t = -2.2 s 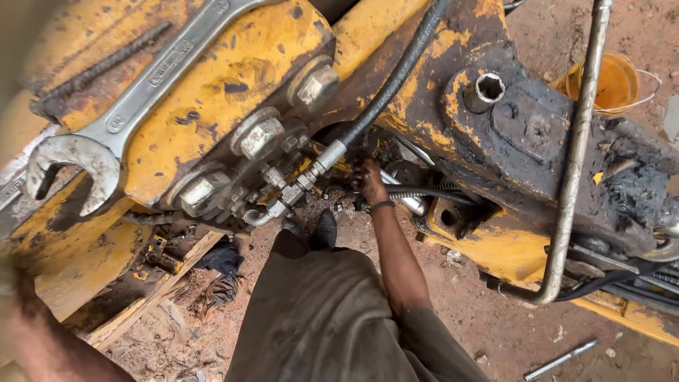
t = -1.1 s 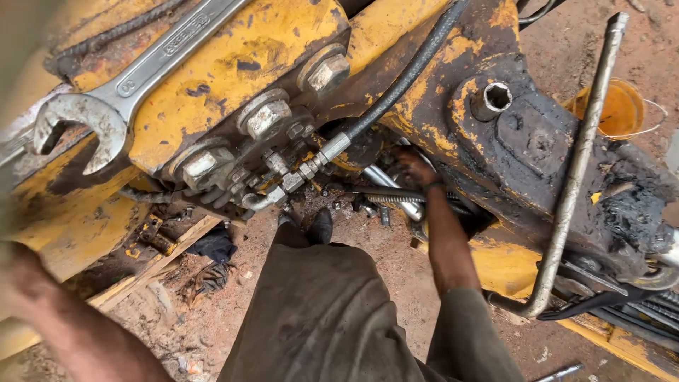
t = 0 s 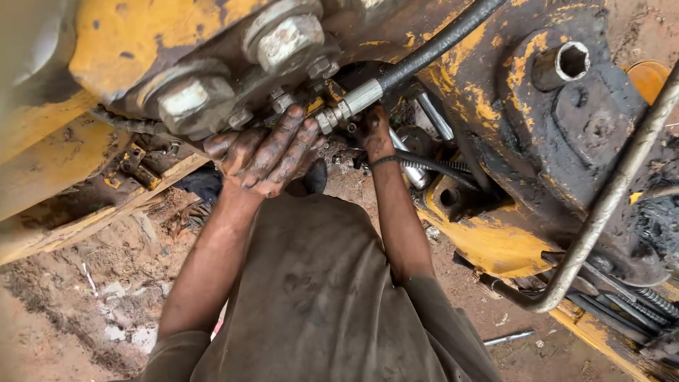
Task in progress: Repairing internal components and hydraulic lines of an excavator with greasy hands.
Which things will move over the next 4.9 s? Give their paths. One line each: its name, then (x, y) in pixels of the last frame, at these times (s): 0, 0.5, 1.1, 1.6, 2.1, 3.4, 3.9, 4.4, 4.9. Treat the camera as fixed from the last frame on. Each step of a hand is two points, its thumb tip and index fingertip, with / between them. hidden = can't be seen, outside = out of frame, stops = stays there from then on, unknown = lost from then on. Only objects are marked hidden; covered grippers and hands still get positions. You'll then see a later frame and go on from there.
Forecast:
small dark greasy wrench: (364, 119) (411, 123) (391, 126) (427, 108) (386, 112) (382, 110) (387, 105) (392, 119) (373, 97)
left hand: (305, 126)/(303, 114) (309, 142)/(305, 136) (318, 173)/(320, 169) (320, 155)/(321, 146) (317, 148)/(314, 141) (311, 139)/(308, 131) (306, 142)/(301, 135) (312, 158)/(310, 151) (319, 158)/(315, 147)
right hand: (371, 104)/(358, 102) (397, 127)/(396, 125) (393, 123)/(387, 121) (407, 119)/(404, 112) (376, 110)/(370, 112) (375, 109)/(369, 107) (386, 106)/(380, 104) (389, 127)/(388, 125) (368, 93)/(359, 89)

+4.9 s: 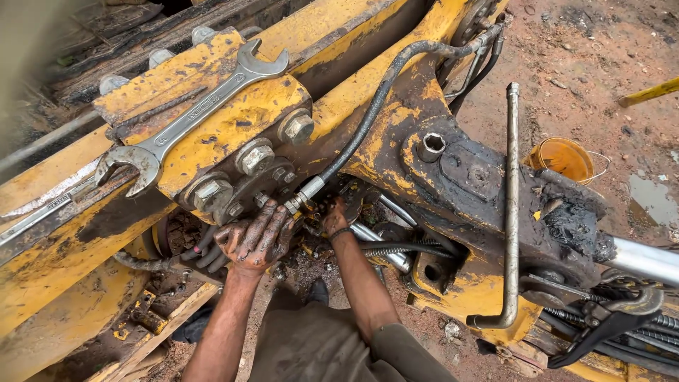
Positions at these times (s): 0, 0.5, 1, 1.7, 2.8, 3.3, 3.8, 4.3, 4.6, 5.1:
small dark greasy wrench: (339, 196) (339, 197) (368, 207) (366, 203) (374, 207) (347, 215) (347, 208) (349, 206) (333, 197) (375, 204)
left hand: (287, 218)/(281, 209) (284, 214)/(278, 206) (282, 213)/(277, 206) (275, 214)/(270, 207) (277, 213)/(273, 207) (280, 221)/(277, 214) (274, 220)/(272, 213) (273, 211)/(269, 204) (272, 208)/(268, 200) (272, 218)/(270, 211)
right hand: (335, 195)/(327, 194) (340, 197)/(329, 199) (353, 201)/(353, 202) (368, 208)/(364, 206) (371, 202)/(369, 210) (341, 217)/(340, 216) (345, 208)/(342, 210) (346, 211)/(339, 214) (325, 195)/(319, 198) (383, 215)/(379, 207)

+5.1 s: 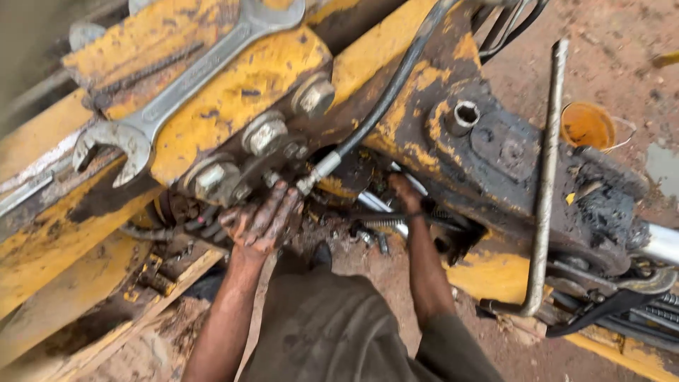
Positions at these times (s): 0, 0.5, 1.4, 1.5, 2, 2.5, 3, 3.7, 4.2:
small dark greasy wrench: (387, 175) (354, 187) (348, 176) (348, 173) (382, 189) (358, 186) (367, 194) (367, 186) (336, 228)
left hand: (295, 202)/(295, 196) (292, 206)/(289, 199) (289, 197)/(285, 188) (288, 197)/(285, 188) (289, 198)/(288, 190) (283, 204)/(280, 198) (283, 206)/(280, 199) (275, 205)/(271, 198) (330, 240)/(324, 225)
right hand: (395, 187)/(391, 178) (352, 185)/(347, 183) (343, 171)/(340, 176) (342, 166)/(337, 173) (384, 187)/(381, 191) (364, 190)/(360, 188) (366, 194)/(368, 204) (369, 187)/(363, 189) (345, 237)/(334, 233)

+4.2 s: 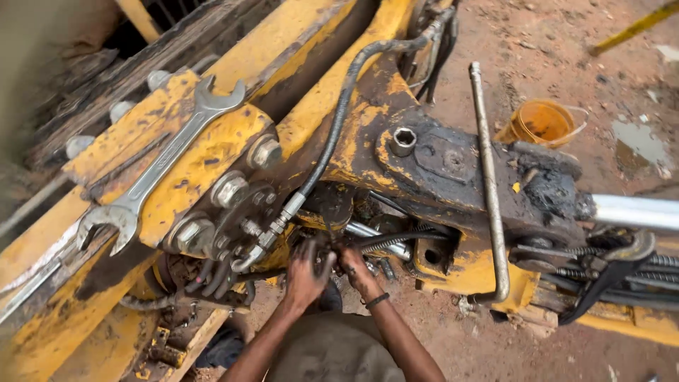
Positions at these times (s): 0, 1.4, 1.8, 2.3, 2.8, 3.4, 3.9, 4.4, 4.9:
small dark greasy wrench: (333, 244) (293, 231) (295, 216) (323, 210) (320, 216) (281, 210) (245, 199) (329, 213) (326, 211)
left hand: (328, 255)/(321, 242) (301, 241)/(296, 243) (287, 230)/(286, 238) (335, 219)/(332, 225) (331, 227)/(329, 227) (275, 225)/(278, 226) (250, 214)/(247, 219) (343, 214)/(344, 209) (339, 207)/(340, 203)
right hand: (344, 252)/(334, 251) (596, 225)/(630, 231) (610, 225)/(622, 226) (610, 223)/(624, 221) (597, 218)/(609, 220) (601, 215)/(607, 219) (599, 217)/(607, 218) (592, 211)/(604, 211) (590, 209)/(598, 212)

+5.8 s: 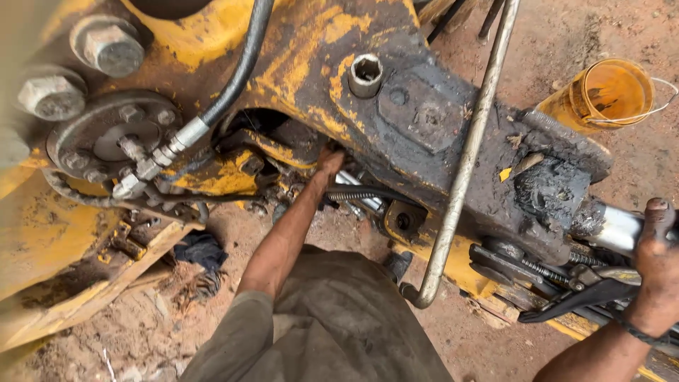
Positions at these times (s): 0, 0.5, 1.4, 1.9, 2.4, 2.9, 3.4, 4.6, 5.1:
small dark greasy wrench: (330, 146) (289, 155) (306, 157) (316, 158) (329, 147) (284, 135) (263, 123) hidden (300, 138)
left hand: (349, 159)/(346, 155) (290, 158)/(290, 161) (268, 113)/(261, 107) (342, 152)/(340, 158) (340, 159)/(337, 166) (286, 142)/(284, 149) (271, 135)/(264, 144) (343, 155)/(336, 161) (300, 151)/(297, 153)
right hand: (653, 223)/(658, 227) (649, 227)/(656, 231) (649, 226)/(660, 230) (629, 224)/(639, 227) (637, 214)/(646, 222) (639, 215)/(647, 221) (639, 217)/(646, 224) (636, 214)/(646, 224) (635, 207)/(647, 215)

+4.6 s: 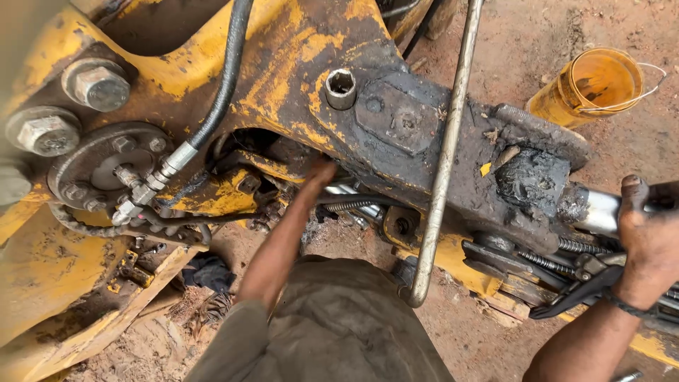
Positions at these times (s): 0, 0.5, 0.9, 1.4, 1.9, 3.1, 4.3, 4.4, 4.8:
small dark greasy wrench: hidden (293, 151) (284, 147) (273, 141) (314, 152) (327, 153) hidden hidden hidden
left hand: (337, 163)/(331, 170) (293, 163)/(291, 165) (265, 136)/(247, 133) (284, 148)/(273, 157) (321, 153)/(327, 157) (338, 163)/(341, 161) (268, 129)/(254, 131) (267, 127)/(252, 126) (261, 140)/(247, 128)
right hand: (631, 196)/(643, 206) (628, 190)/(642, 197) (615, 185)/(627, 190) stops

